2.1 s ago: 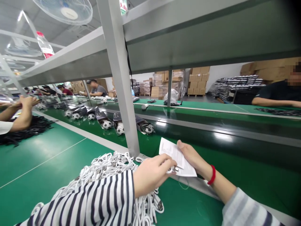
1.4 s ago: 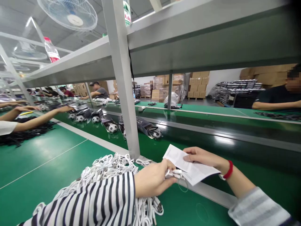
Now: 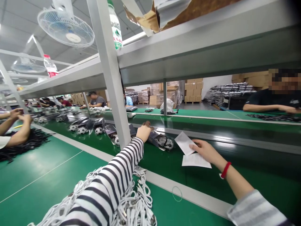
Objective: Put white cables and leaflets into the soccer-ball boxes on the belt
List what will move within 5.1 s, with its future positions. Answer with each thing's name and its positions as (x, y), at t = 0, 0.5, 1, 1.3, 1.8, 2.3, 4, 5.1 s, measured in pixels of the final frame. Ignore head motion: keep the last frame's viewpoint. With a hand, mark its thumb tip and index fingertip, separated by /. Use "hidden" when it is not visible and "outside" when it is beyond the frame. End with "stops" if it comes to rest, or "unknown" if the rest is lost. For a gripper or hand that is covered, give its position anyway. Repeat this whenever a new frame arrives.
dark soccer-ball box: (159, 139) (153, 139) (148, 145) stops
dark soccer-ball box: (133, 132) (139, 139) (145, 146) (146, 145) (149, 144) (153, 143) (183, 155) (181, 144)
dark soccer-ball box: (111, 133) (111, 133) (111, 133) (111, 133) (111, 133) (111, 133) (111, 133) (154, 145)
white leaflet: (196, 161) (178, 145) (164, 132) (158, 127) (156, 147) hidden hidden hidden
left hand: (149, 131)/(153, 131) (144, 141)/(144, 141) (147, 145)/(149, 143) (148, 145)/(149, 145) (152, 146)/(149, 145) (158, 147)/(157, 146) (170, 135)/(169, 132) (176, 144)/(180, 140)
right hand: (190, 145)/(187, 143) (164, 145)/(165, 143) (158, 123)/(168, 128) (154, 128)/(158, 129) (151, 144)/(153, 150) (162, 149)/(161, 148) (212, 156)/(216, 158) (186, 145)/(186, 144)

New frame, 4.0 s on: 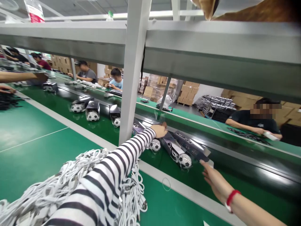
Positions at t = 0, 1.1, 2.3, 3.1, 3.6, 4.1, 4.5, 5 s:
dark soccer-ball box: (175, 151) (178, 142) (198, 155) stops
dark soccer-ball box: (149, 139) (153, 137) (175, 157) (175, 157) (175, 157) (190, 159) (195, 155) (209, 170)
dark soccer-ball box: (115, 116) (115, 116) (115, 116) (115, 116) (115, 116) (150, 130) (155, 131) (163, 142)
white leaflet: hidden hidden outside (222, 162) (201, 160) (208, 165) hidden hidden
coiled white cable: hidden hidden hidden hidden outside (151, 216) (151, 216) (150, 222)
left hand: (168, 131)/(166, 127) (169, 140)/(173, 137) (156, 219)/(164, 211) outside outside (156, 132)/(156, 133) (161, 137)/(162, 136) outside/(153, 225)
right hand: (201, 156)/(201, 158) (179, 142)/(177, 142) outside (236, 171)/(228, 165) (204, 162)/(198, 160) (209, 166)/(226, 168) (204, 162)/(217, 158) (220, 222)/(212, 204)

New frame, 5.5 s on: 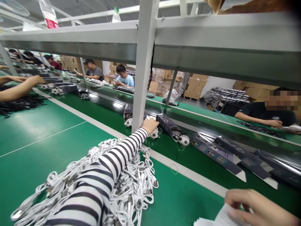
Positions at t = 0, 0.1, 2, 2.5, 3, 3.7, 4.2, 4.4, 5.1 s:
dark soccer-ball box: (173, 130) (173, 130) (173, 130) (173, 130) (173, 130) (173, 130) (212, 140) (220, 145) (229, 148)
dark soccer-ball box: (152, 127) (153, 128) (172, 135) (172, 135) (172, 135) (190, 141) (194, 142) (197, 144) (211, 150)
dark soccer-ball box: (128, 116) (128, 116) (128, 116) (148, 123) (159, 127) (165, 129) (173, 132) stops
white leaflet: (219, 193) (217, 183) hidden hidden hidden hidden hidden hidden hidden
white leaflet: hidden hidden outside outside (189, 143) (196, 146) hidden hidden hidden
left hand: (155, 125)/(157, 125) (154, 126)/(155, 127) (162, 122)/(161, 121) unknown

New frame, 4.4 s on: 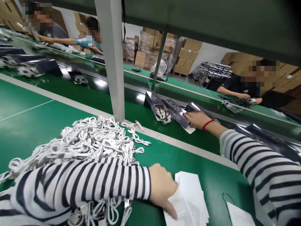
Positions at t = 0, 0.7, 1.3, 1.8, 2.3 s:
dark soccer-ball box: (200, 114) (206, 117) (223, 121) stops
dark soccer-ball box: (179, 116) (191, 119) stops
dark soccer-ball box: (158, 107) (158, 107) (158, 107) (177, 114) (181, 112)
white leaflet: (179, 207) (184, 177) (181, 142) (183, 117) (189, 115)
left hand: (180, 219)/(167, 192) (180, 168)/(180, 166) (172, 135)/(173, 134) (169, 145)/(175, 145) (172, 150)/(179, 155)
right hand: (192, 125)/(184, 115) (201, 122)/(194, 114) (189, 144)/(184, 144) (183, 117)/(182, 115) (195, 128)/(187, 112)

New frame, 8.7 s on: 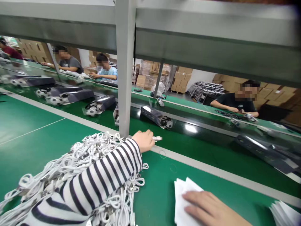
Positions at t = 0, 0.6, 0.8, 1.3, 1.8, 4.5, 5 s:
dark soccer-ball box: (157, 117) (157, 117) (157, 117) (157, 117) hidden (215, 121) (208, 126)
dark soccer-ball box: (117, 114) (117, 114) (117, 114) (117, 114) (117, 114) (117, 114) (177, 127)
white leaflet: (195, 193) (193, 182) (187, 176) (205, 140) (188, 125) hidden hidden
coiled white cable: (157, 139) (159, 141) (162, 142) (186, 116) hidden hidden hidden
left hand: (152, 142)/(150, 140) (154, 143)/(155, 138) (156, 141)/(158, 139) (175, 121)/(179, 116) unknown
right hand: outside/(180, 198) (208, 196)/(190, 178) (203, 186)/(191, 178) (215, 143)/(210, 138) (197, 127)/(190, 125) unknown

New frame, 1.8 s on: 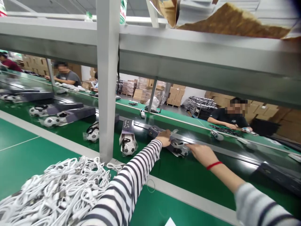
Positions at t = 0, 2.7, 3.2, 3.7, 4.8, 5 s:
dark soccer-ball box: hidden (211, 147) (204, 150) (219, 157) stops
dark soccer-ball box: (128, 138) (128, 138) (173, 149) (178, 151) (191, 159) (191, 159)
white leaflet: hidden hidden outside outside (211, 163) (200, 163)

